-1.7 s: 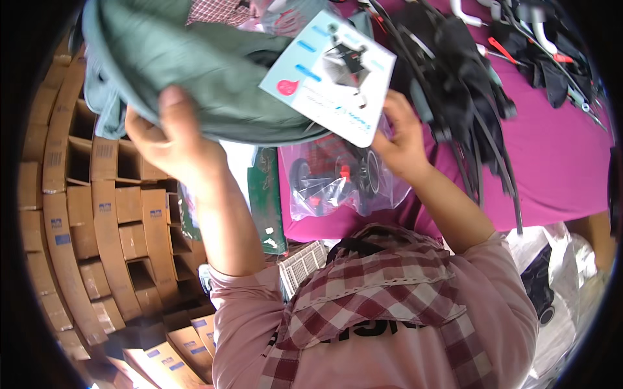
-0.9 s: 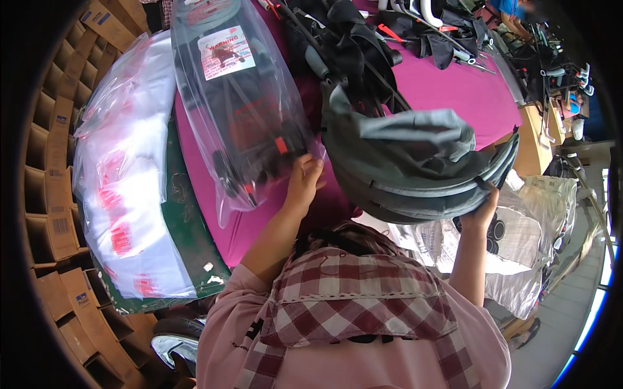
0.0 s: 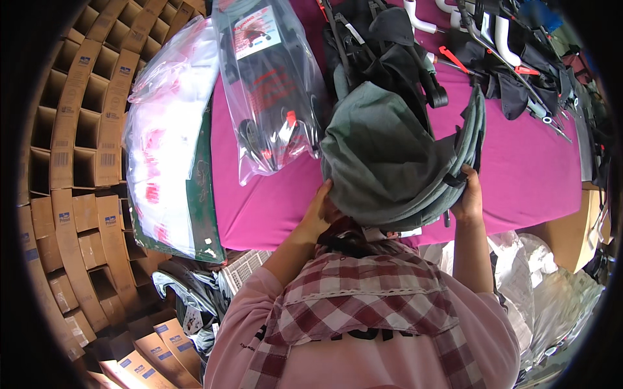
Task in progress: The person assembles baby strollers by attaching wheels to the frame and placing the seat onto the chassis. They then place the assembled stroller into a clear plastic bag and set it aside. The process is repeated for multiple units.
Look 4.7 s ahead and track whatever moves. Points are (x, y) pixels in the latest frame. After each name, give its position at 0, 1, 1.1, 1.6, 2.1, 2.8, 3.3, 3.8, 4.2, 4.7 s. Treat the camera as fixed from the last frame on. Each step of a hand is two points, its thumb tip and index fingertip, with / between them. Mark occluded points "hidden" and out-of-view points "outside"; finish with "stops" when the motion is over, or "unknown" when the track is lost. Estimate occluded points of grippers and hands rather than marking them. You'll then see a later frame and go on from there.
grey-green stroller canopy: (394, 165) (286, 245) (283, 241) (289, 193) (364, 82) (386, 40) (361, 18) (384, 24) (389, 26) (356, 12)
folded black stroller: (380, 53) (380, 53) (380, 53) (380, 53) (380, 53) (380, 53) (380, 53) (380, 53) (380, 53) (396, 100)
left hand: (329, 182)/(337, 180) (204, 202)/(232, 178) (202, 218)/(224, 188) (231, 186)/(215, 177) (305, 109)/(276, 87) (351, 47)/(336, 27) (334, 31)/(313, 24) (355, 24)/(339, 10) (352, 37)/(347, 32) (360, 171)/(368, 163)
right hand: (464, 166)/(452, 160) (463, 268)/(454, 238) (463, 231)/(448, 207) (377, 198)/(401, 169) (439, 96)/(463, 75) (429, 53)/(428, 33) outside (421, 26)/(418, 18) (432, 35)/(427, 36) (436, 205)/(424, 212)

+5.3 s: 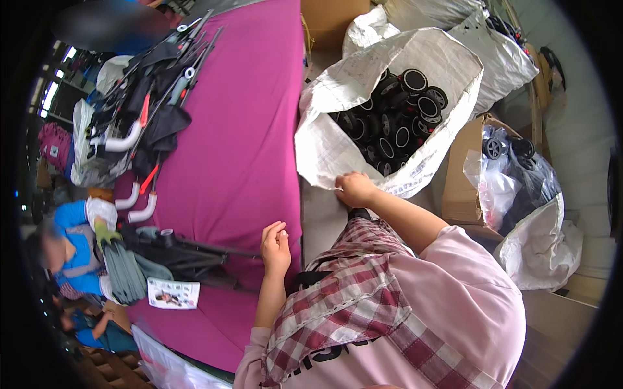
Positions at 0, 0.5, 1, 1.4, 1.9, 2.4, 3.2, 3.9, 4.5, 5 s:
folded black stroller: (180, 258) (180, 258) (180, 258) (180, 258) (180, 258) (180, 258) (180, 258) (170, 273) stops
black double wheel set: hidden hidden (412, 112) (395, 108) (381, 106) (306, 154) (247, 285) (231, 315) (228, 305) (228, 305)
black double wheel set: hidden hidden (409, 86) (395, 78) (392, 96) (295, 130) (241, 255) (256, 281) (229, 282) (229, 282)
left hand: (283, 232)/(284, 225) (302, 187)/(300, 181) (311, 165)/(309, 159) (303, 185)/(300, 178) (303, 216)/(299, 208) (291, 269)/(270, 262) (257, 292)/(250, 299) (241, 321)/(238, 328) (221, 381)/outside (230, 385)/(233, 384)
right hand: (338, 192)/(342, 188) (431, 140)/(436, 131) (417, 106)/(422, 95) (399, 83)/(396, 87) (374, 115)/(377, 113) (307, 130)/(296, 141) (258, 268)/(248, 260) (276, 289)/(263, 279) (220, 271)/(196, 262) (227, 343)/(224, 344)

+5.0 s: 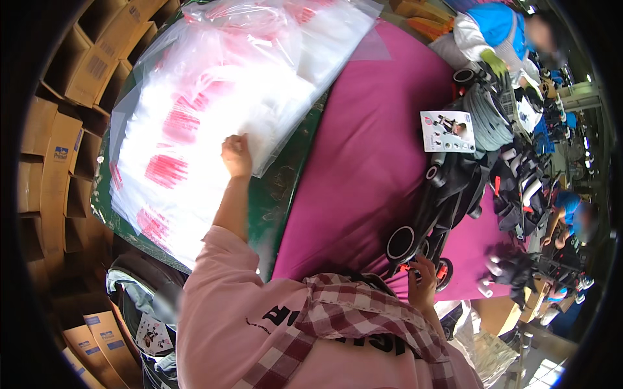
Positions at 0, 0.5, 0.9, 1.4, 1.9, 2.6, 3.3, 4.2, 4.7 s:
clear plastic bag with red print: (238, 83) (246, 84) (278, 46) (255, 55) (340, 247) (328, 345) outside (365, 345) outside
left hand: (246, 138)/(244, 140) (249, 152)/(234, 134) (247, 114)/(219, 94) (248, 128)/(248, 127) (337, 271)/(332, 276) (284, 338)/(295, 314) (340, 388)/(344, 387) (330, 374)/(330, 368) (332, 384)/(328, 386)
right hand: (415, 271)/(413, 264) (413, 273)/(413, 267) (398, 280)/(397, 276) (390, 277)/(388, 271) (380, 236)/(373, 225) (365, 349)/(366, 351) (375, 385)/(378, 385) (360, 301)/(364, 285) (335, 333)/(326, 329)

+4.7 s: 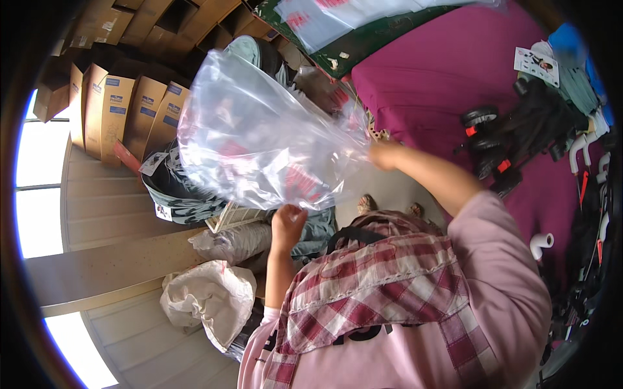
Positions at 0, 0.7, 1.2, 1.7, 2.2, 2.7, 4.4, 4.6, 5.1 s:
folded black stroller with white handles: (553, 300) (553, 300) (553, 300) (553, 300) (553, 300) (553, 300) (548, 315) (549, 313) (542, 289)
clear plastic bag with red print: (268, 136) (373, 83) (350, 49) (469, 88) (519, 91) (524, 66) stops
left hand: (304, 213)/(297, 213) (299, 93)/(307, 64) (291, 39)/(291, 18) (463, 27)/(459, 13) (536, 37)/(528, 24) (474, 19)/(468, 8) (519, 137)/(526, 137) (495, 131)/(499, 128) (461, 89)/(469, 82)
right hand: (362, 146)/(357, 141) (354, 85)/(358, 56) (379, 105)/(384, 104) (485, 161)/(482, 152) (555, 130)/(554, 128) (505, 149)/(485, 147) (519, 256)/(516, 260) (517, 259)/(511, 261) (506, 241)/(499, 242)

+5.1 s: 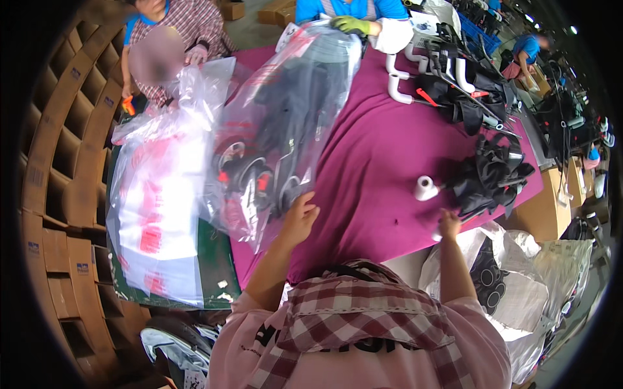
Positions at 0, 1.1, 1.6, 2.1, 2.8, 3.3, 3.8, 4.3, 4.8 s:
grey-green stroller canopy: (321, 63) (321, 63) (321, 63) (321, 63) (321, 63) (321, 63) (272, 49) (269, 36) (269, 36)
folded black stroller: (287, 117) (287, 117) (287, 117) (287, 117) (287, 117) (287, 117) (282, 116) (280, 86) (280, 86)
folded black stroller with white handles: (489, 177) (484, 184) (467, 197) (471, 203) (471, 195) (442, 217) (446, 219) (450, 212) (419, 172)
black double wheel set: (237, 168) (237, 168) (237, 168) (237, 168) (237, 168) (237, 168) (285, 196) (275, 140) (275, 140)
black double wheel set: (277, 190) (277, 190) (277, 190) (277, 190) (277, 190) (277, 190) (319, 199) (321, 122) (321, 122)
clear plastic bag with red print: (282, 131) (282, 131) (282, 131) (282, 131) (282, 131) (282, 131) (281, 117) (281, 93) (281, 93)
left hand: (316, 209)/(311, 193) (462, 182)/(470, 160) (426, 205)/(431, 210) (433, 193)/(436, 195) (379, 174)/(374, 173) (370, 157)/(368, 157) (325, 176)/(318, 177) (330, 234)/(338, 240) (335, 153)/(341, 156)
right hand: (442, 210)/(440, 215) (425, 227)/(430, 224) (389, 255)/(392, 255) (396, 241)/(401, 238) (491, 200)/(495, 192) (505, 216)/(503, 219) (507, 217)/(505, 220) (495, 225)/(494, 228) (465, 231)/(465, 229)

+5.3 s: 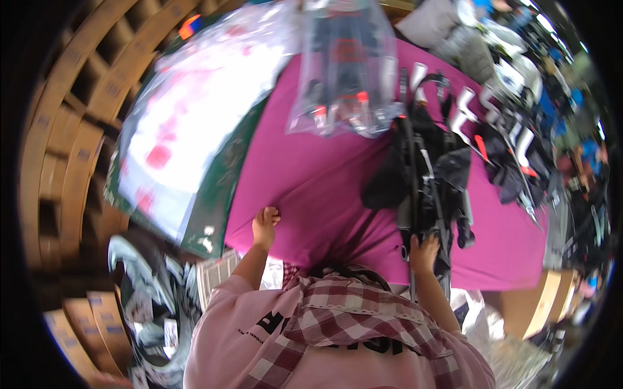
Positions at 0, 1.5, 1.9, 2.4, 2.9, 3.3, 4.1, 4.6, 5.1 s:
grey-green stroller canopy: hidden (114, 278) (110, 322) (237, 201) (318, 197) (316, 169) (264, 155) (314, 186) (305, 192)
left hand: (268, 206)/(275, 209) (144, 289)/(150, 293) (170, 342)/(162, 340) (317, 285)/(314, 272) (294, 285)/(299, 276) (231, 218)/(236, 215) (232, 198)/(240, 186) (211, 210)/(229, 207) (239, 224)/(225, 205)
right hand: (416, 240)/(429, 233) (233, 302)/(232, 291) (234, 251)/(234, 253) (310, 288)/(351, 195) (351, 266)/(344, 258) (384, 236)/(385, 233) (345, 178)/(381, 130) (346, 252)/(353, 247) (368, 184)/(350, 188)

